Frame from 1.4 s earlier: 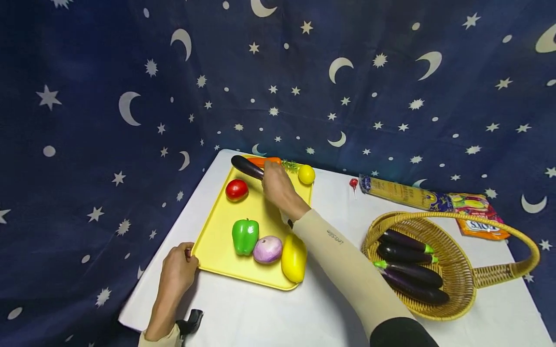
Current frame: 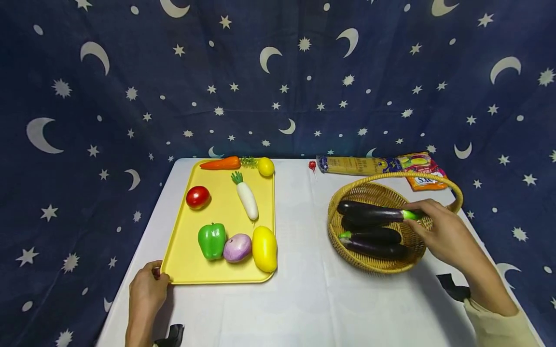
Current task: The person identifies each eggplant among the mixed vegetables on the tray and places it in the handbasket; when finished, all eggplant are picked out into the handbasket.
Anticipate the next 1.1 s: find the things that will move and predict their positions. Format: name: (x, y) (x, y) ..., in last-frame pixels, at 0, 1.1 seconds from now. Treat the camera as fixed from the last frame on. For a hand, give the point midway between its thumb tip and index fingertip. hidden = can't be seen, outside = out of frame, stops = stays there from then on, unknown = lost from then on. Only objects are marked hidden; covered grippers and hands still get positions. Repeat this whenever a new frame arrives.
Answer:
right hand: (409, 217) (390, 214)

